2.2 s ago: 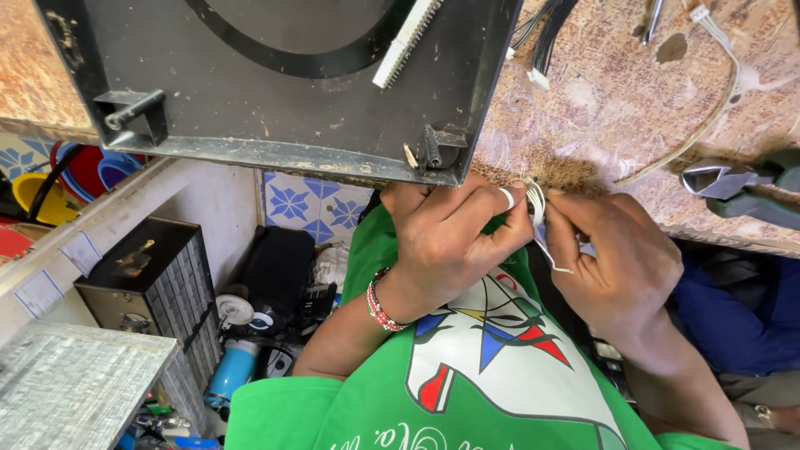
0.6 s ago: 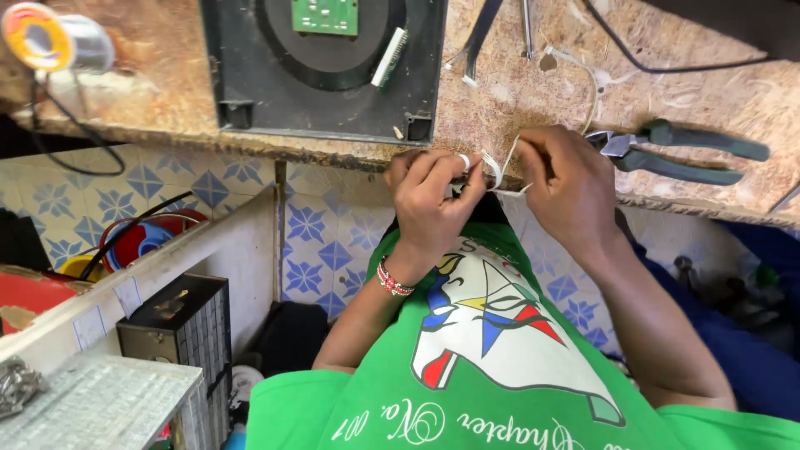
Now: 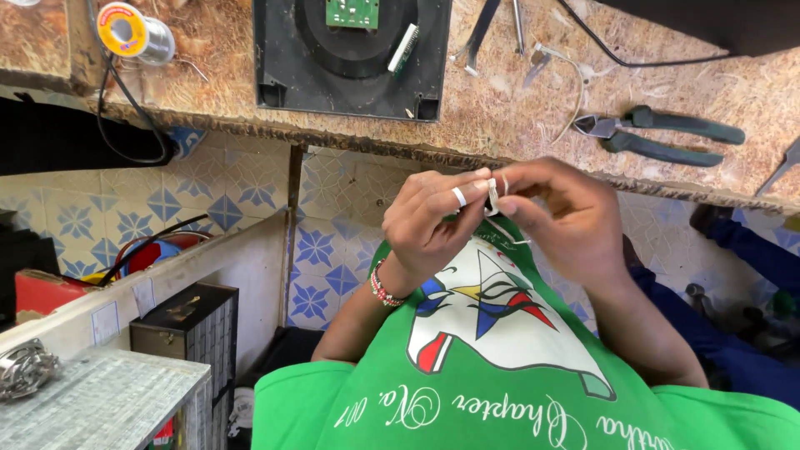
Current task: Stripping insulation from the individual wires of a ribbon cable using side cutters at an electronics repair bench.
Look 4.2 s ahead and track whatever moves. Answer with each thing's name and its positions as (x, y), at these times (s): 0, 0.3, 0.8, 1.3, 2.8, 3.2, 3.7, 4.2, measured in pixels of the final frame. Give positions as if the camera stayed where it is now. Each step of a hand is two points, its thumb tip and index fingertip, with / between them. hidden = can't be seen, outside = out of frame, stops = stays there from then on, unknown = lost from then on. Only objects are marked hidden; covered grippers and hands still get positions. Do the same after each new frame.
white ribbon cable: (492, 200) (498, 237) (419, 238) (415, 232) (464, 324) (465, 335) (456, 335) (449, 335)
small scalpel blade: (534, 71) (534, 71) (534, 71) hidden (484, 301) (477, 306) stops
left hand: (488, 187)/(491, 186) (499, 254)/(493, 208) (410, 228)/(416, 208) (414, 244)/(419, 203) (464, 305)/(474, 279) (466, 314)/(470, 299) (462, 313)/(469, 307) (463, 316)/(480, 298)
right hand: (503, 197)/(500, 178) (506, 247)/(515, 235) (510, 150)/(515, 140) (486, 172)/(487, 162) (513, 307)/(522, 285) (511, 312)/(521, 291) (509, 311)/(514, 290) (508, 313)/(511, 290)

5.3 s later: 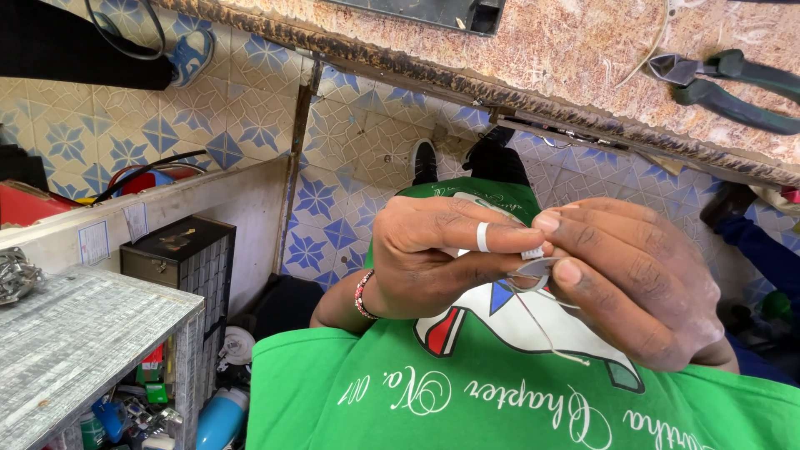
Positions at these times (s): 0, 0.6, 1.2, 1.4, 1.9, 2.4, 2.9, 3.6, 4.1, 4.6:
white ribbon cable: (530, 273) (532, 275) (546, 287) (552, 289) (556, 291) (558, 284) (545, 302) (553, 320) (552, 319) (561, 319)
small scalpel blade: (535, 266) (538, 267) (561, 268) (565, 268) (574, 276) (594, 221) (576, 284) (564, 286) (552, 308) (548, 299)
left hand: (521, 274)/(528, 236) (523, 267)/(535, 242) (531, 273)/(547, 253) (535, 279)/(550, 256) (541, 273)/(561, 257) (540, 273)/(551, 255) (530, 276)/(549, 259) (541, 288)/(564, 266) (537, 296)/(546, 269) (536, 295)/(544, 269)
right hand: (557, 277)/(569, 267) (562, 277)/(568, 250) (594, 277)/(591, 248) (589, 284)/(587, 261) (604, 286)/(597, 266) (567, 279)/(576, 244) (601, 297)/(593, 268) (601, 301)/(596, 268) (563, 316)/(601, 303) (577, 300)/(577, 272)

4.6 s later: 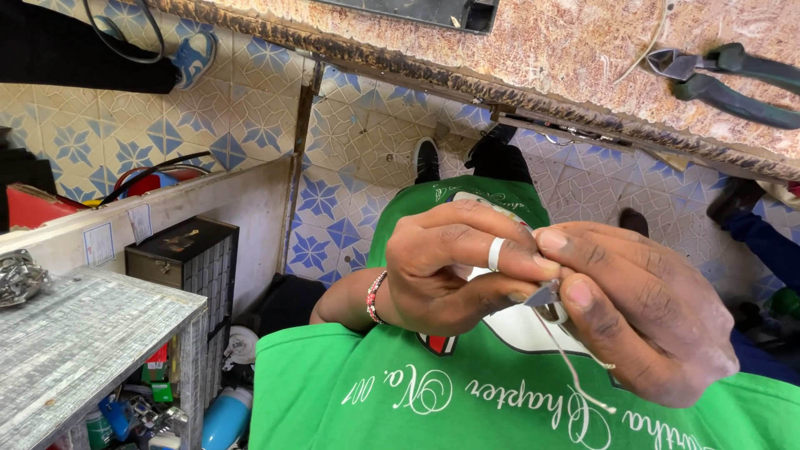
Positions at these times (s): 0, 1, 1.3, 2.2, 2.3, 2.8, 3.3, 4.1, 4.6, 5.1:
white ribbon cable: (555, 315) (558, 314) (558, 310) (567, 326) (567, 325) (562, 309) (567, 323) (562, 312) (566, 313) (554, 282)
small scalpel blade: (542, 295) (538, 291) (546, 291) (549, 303) (547, 302) (572, 295) (548, 303) (534, 286) (551, 287) (596, 257)
left hand: (529, 290)/(537, 264) (522, 284)/(534, 263) (521, 282)/(535, 258) (525, 293)/(544, 273) (527, 292)/(546, 274) (532, 286)/(543, 266) (521, 288)/(540, 268) (530, 281)/(548, 261) (525, 285)/(539, 262) (534, 274)/(541, 242)
right hand: (572, 295)/(572, 267) (577, 289)/(551, 232) (555, 295)/(580, 267) (567, 319)/(585, 297) (576, 308)/(575, 279) (552, 305)/(586, 274) (569, 316)/(584, 298) (578, 303)/(566, 248) (578, 289)/(590, 274) (593, 273)/(548, 241)

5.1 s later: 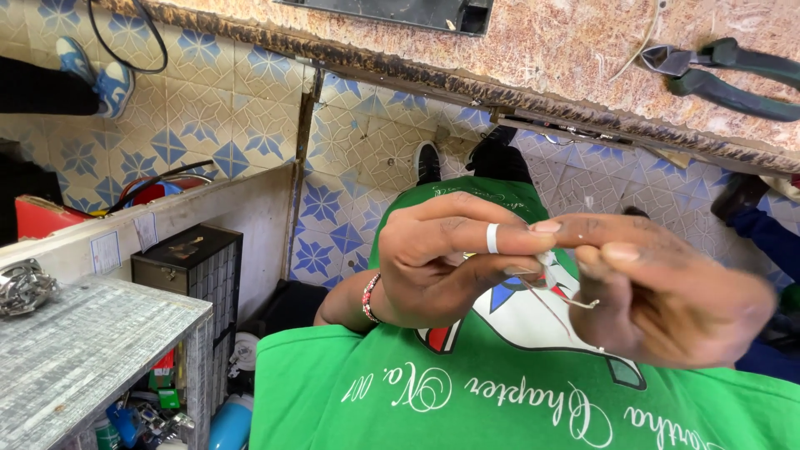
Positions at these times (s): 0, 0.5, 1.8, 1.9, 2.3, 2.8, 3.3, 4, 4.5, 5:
white ribbon cable: (550, 278) (548, 277) (507, 264) (507, 265) (516, 259) (544, 275) (529, 239) (506, 185) (486, 174) (487, 163)
small scalpel blade: (591, 252) (634, 221) (546, 279) (545, 279) (544, 269) (555, 283) (615, 22) (587, 4) stops
left hand: (531, 270)/(535, 238) (527, 272)/(530, 241) (530, 278)/(534, 260) (529, 275)/(531, 259) (532, 270)/(538, 249) (544, 277)/(557, 256) (506, 235)/(506, 212) (479, 186)/(481, 168) (389, 138)/(400, 122) (430, 163)/(432, 148)
right hand: (592, 269)/(547, 239) (586, 291)/(559, 249) (578, 288)/(558, 271) (576, 288)/(556, 269) (572, 281)/(552, 261) (596, 295)/(577, 274) (626, 31)/(623, 28) (533, 244)/(538, 155) (581, 192)/(570, 188) (539, 248)/(540, 152)

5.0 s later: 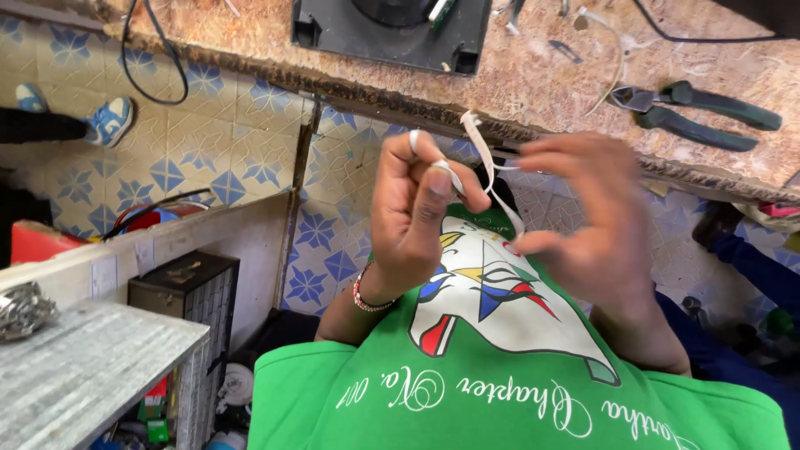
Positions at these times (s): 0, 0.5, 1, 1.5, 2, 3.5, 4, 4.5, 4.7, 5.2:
white ribbon cable: (488, 177) (536, 180) (525, 157) (646, 114) (589, 55) (609, 76) (601, 88) (568, 45) (579, 30) (630, 21)
green-handled side cutters: (681, 110) (681, 110) (681, 110) (681, 110) (681, 110) (681, 110) (681, 110) (702, 66) (745, 88) (632, 118)
left hand: (439, 177)/(439, 165) (523, 233)/(522, 179) (527, 101)/(539, 119) (636, 142)/(645, 171) (565, 96)/(586, 103) (590, 97)/(600, 113) (558, 124)/(582, 125) (548, 83)/(561, 72) (558, 69)/(568, 62) (597, 61)/(614, 35)
right hand: (534, 250)/(531, 171) (498, 218)/(508, 247) (563, 203)/(549, 177) (685, 52)/(648, 94) (730, 21)/(696, 32) (634, 47)/(627, 80) (644, 39)/(649, 47) (683, 118)/(714, 87) (721, 139)/(718, 127) (614, 143)/(632, 130)

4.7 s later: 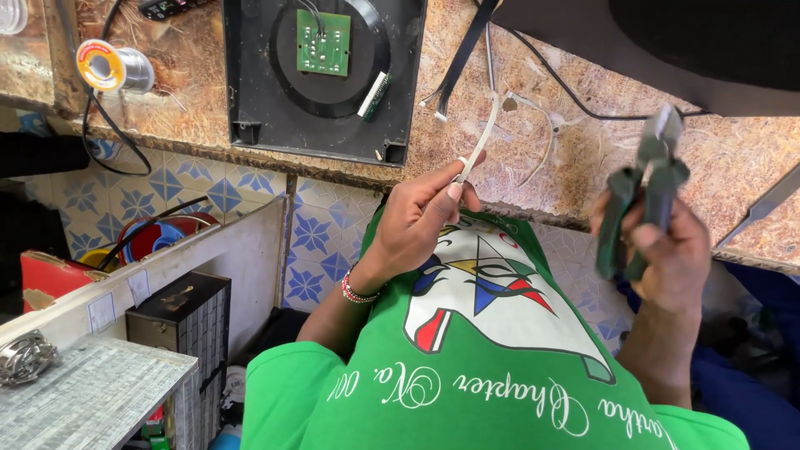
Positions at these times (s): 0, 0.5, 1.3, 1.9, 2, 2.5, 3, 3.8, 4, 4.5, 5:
white ribbon cable: (480, 145) (514, 153) (518, 150) (531, 154) (534, 156) (540, 162) (504, 165) (528, 166) (509, 178) (516, 165) (494, 185)
green-handled side cutters: (646, 185) (546, 209) (543, 211) (550, 210) (551, 212) (554, 211) (540, 216) (541, 223) (531, 230) (539, 219) (561, 213)
left hand: (457, 186)/(478, 165) (483, 191)/(505, 159) (489, 192)/(506, 157) (494, 200)/(514, 182) (495, 201)/(510, 207) (499, 198)/(514, 206) (496, 206)/(509, 185) (489, 209)/(489, 188) (482, 202)/(480, 194) (489, 199)/(480, 186) (447, 203)/(454, 192)
right hand: (627, 228)/(628, 213) (530, 229)/(547, 217) (527, 225)/(545, 225) (553, 223)/(567, 217) (550, 229)/(564, 213) (547, 221)/(569, 215) (543, 212)/(554, 217) (530, 232)/(548, 234) (519, 248)/(530, 249) (523, 246)/(529, 250) (541, 246)/(538, 233)

